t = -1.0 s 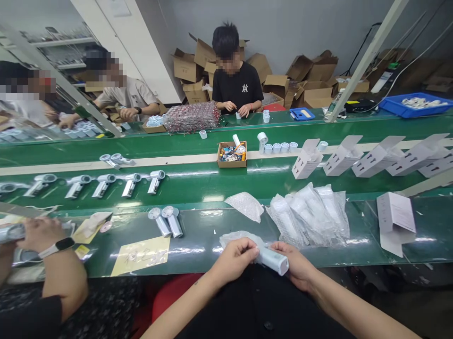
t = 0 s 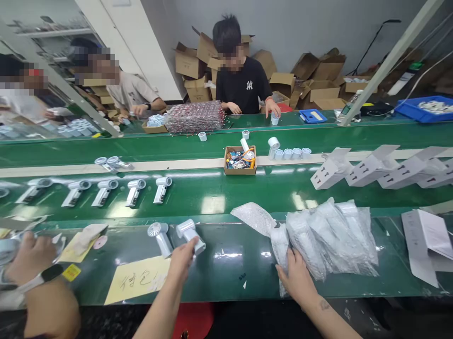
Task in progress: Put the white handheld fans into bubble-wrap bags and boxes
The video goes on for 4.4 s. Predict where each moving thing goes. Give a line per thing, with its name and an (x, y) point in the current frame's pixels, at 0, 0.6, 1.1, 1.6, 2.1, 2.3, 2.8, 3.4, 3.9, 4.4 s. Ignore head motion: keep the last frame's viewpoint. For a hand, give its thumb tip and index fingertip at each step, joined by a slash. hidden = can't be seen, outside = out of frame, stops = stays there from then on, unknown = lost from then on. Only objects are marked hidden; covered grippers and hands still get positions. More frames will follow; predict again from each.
bubble-wrap bag: (281, 250) (293, 266) (293, 266) (293, 266) (293, 266) (293, 266) (293, 266) hidden hidden hidden
white handheld fan: (190, 235) (307, 254) (301, 263) (290, 286) (275, 302) (282, 309) (288, 301) (304, 308) (387, 297) (401, 232)
bubble-wrap bag: (253, 218) (249, 213) (247, 233) (236, 242) (253, 253) (257, 243) (259, 241) (292, 281) (343, 278) (352, 225)
left hand: (198, 238)/(199, 251) (267, 230)/(265, 227) (238, 226)/(239, 228) (253, 262)/(253, 262) (248, 260)/(250, 265) (253, 272)/(258, 274) (277, 278)/(277, 285) (300, 280)/(291, 285) (344, 270)/(346, 261) (370, 207)/(343, 209)
right hand: (277, 262)/(284, 247) (305, 259)/(296, 249) (294, 261)/(285, 252) (286, 270)/(284, 267) (266, 286)/(262, 271) (271, 286)/(268, 273) (274, 268)/(273, 263) (297, 279)/(294, 279) (404, 256)/(397, 245) unknown

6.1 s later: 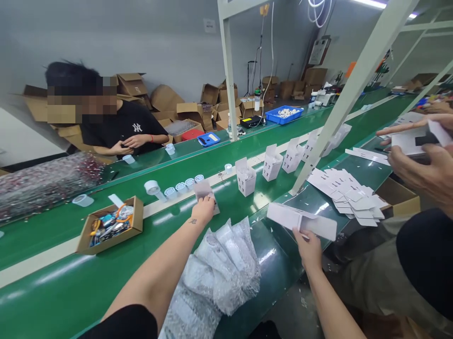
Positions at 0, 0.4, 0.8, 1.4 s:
small white box: (301, 222) (275, 232) (268, 243) (276, 240)
bubble-wrapped white fan: (244, 245) (243, 241) (254, 238) (265, 245)
left hand: (212, 204)/(213, 201) (239, 269)/(248, 264) (254, 232)/(252, 213) (286, 267)/(278, 247)
right hand: (294, 228)/(297, 231) (278, 247)/(283, 253) (271, 258)/(269, 234) (272, 261)/(278, 238)

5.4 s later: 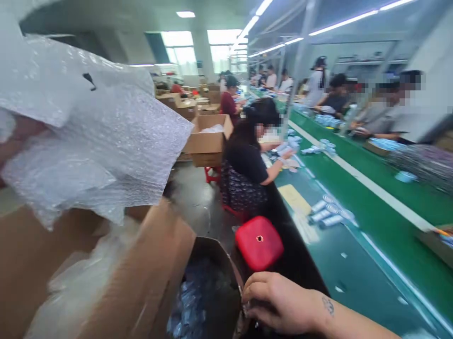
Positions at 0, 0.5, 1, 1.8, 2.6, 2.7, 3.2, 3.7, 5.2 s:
bunch of bubble-wrap bags: hidden hidden (380, 280) (418, 276) (399, 266) stops
white handheld fan: hidden hidden (347, 216) hidden (344, 213) (353, 212) outside outside outside
right hand: (251, 320)/(240, 314) outside (365, 297)/(389, 274) outside outside outside/(452, 287) outside outside outside

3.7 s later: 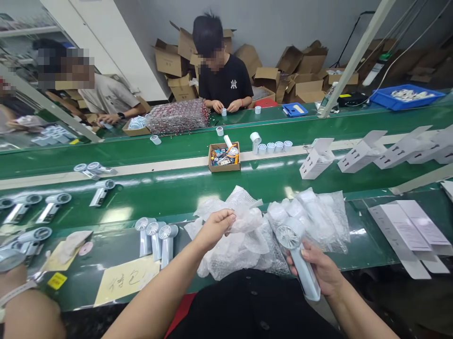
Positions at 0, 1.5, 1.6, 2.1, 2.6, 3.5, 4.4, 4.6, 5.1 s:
white handheld fan: (300, 259) (275, 266) (278, 280) (322, 291) (325, 205) hidden (328, 208) stops
bubble-wrap bag: (244, 221) (254, 230) (266, 244) (318, 287) (326, 208) hidden (330, 211) stops
white handheld fan: (167, 243) (167, 243) (167, 243) (167, 243) (167, 243) (171, 239) (228, 221) (239, 223) (259, 240)
bubble-wrap bag: hidden hidden hidden hidden hidden (227, 212) (234, 196) (237, 190) (239, 202)
bubble-wrap bag: (242, 199) (242, 199) (242, 199) (242, 199) (256, 194) hidden (254, 190) stops
left hand: (236, 216)/(237, 222) (262, 254)/(259, 263) (264, 249)/(259, 259) (333, 327)/(329, 334) (264, 201)/(263, 201) (170, 243)/(165, 246) (227, 237)/(220, 239) (242, 242)/(234, 245) (245, 225)/(246, 216)
right hand: (298, 251)/(289, 242) (271, 243)/(274, 248) (276, 255)/(283, 265) (304, 258)/(293, 259) (325, 207)/(326, 201) (235, 214)/(237, 208) (241, 205)/(243, 209) (235, 226)/(245, 209) (253, 236)/(260, 220)

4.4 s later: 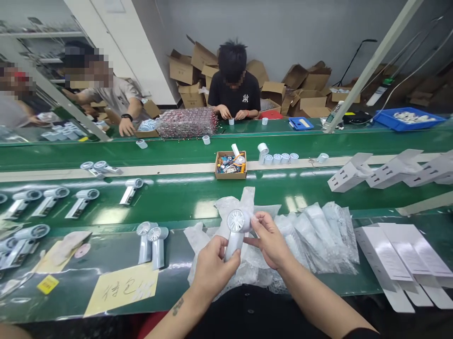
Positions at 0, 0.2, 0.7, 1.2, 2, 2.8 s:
white handheld fan: (235, 233) (248, 236) (272, 255) (278, 273) (247, 283) (280, 295)
bubble-wrap bag: (247, 207) (251, 202) (252, 214) (252, 217) (258, 251) (265, 251)
left hand: (237, 250)/(230, 252) (253, 257)/(244, 259) (259, 240)/(258, 230) (262, 245)/(266, 249) (262, 256)/(251, 259) (257, 265)/(263, 271)
right hand: (255, 217)/(255, 222) (249, 240)/(257, 222) (266, 252)/(272, 234) (269, 249)/(275, 242) (262, 266)/(265, 270) (270, 264)/(276, 252)

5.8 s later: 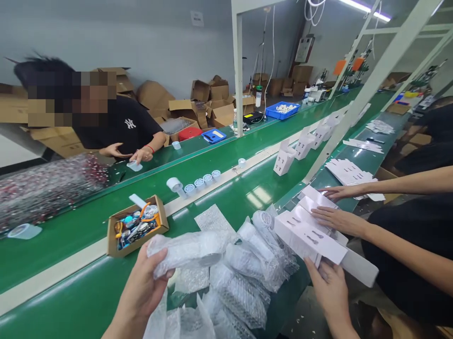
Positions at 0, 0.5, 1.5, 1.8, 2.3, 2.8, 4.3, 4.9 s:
bunch of bubble-wrap bags: (180, 320) (180, 320) (180, 320) (180, 320) outside outside outside outside
white handheld fan: (191, 250) (221, 187) hidden hidden hidden hidden hidden hidden
bubble-wrap bag: (188, 250) (220, 186) (238, 184) (238, 184) hidden hidden hidden hidden
small white box: (311, 240) (233, 201) (242, 189) stops
bubble-wrap bag: (214, 221) (214, 221) (215, 227) (203, 254) hidden hidden hidden hidden
left hand: (173, 247)/(165, 239) (206, 189)/(200, 189) (206, 238)/(211, 237) (196, 273)/(201, 268) outside outside outside outside
right hand: (306, 259)/(307, 259) (240, 203)/(234, 191) (235, 207)/(235, 204) (201, 264)/(208, 260) outside/(198, 291) outside/(180, 328) outside outside

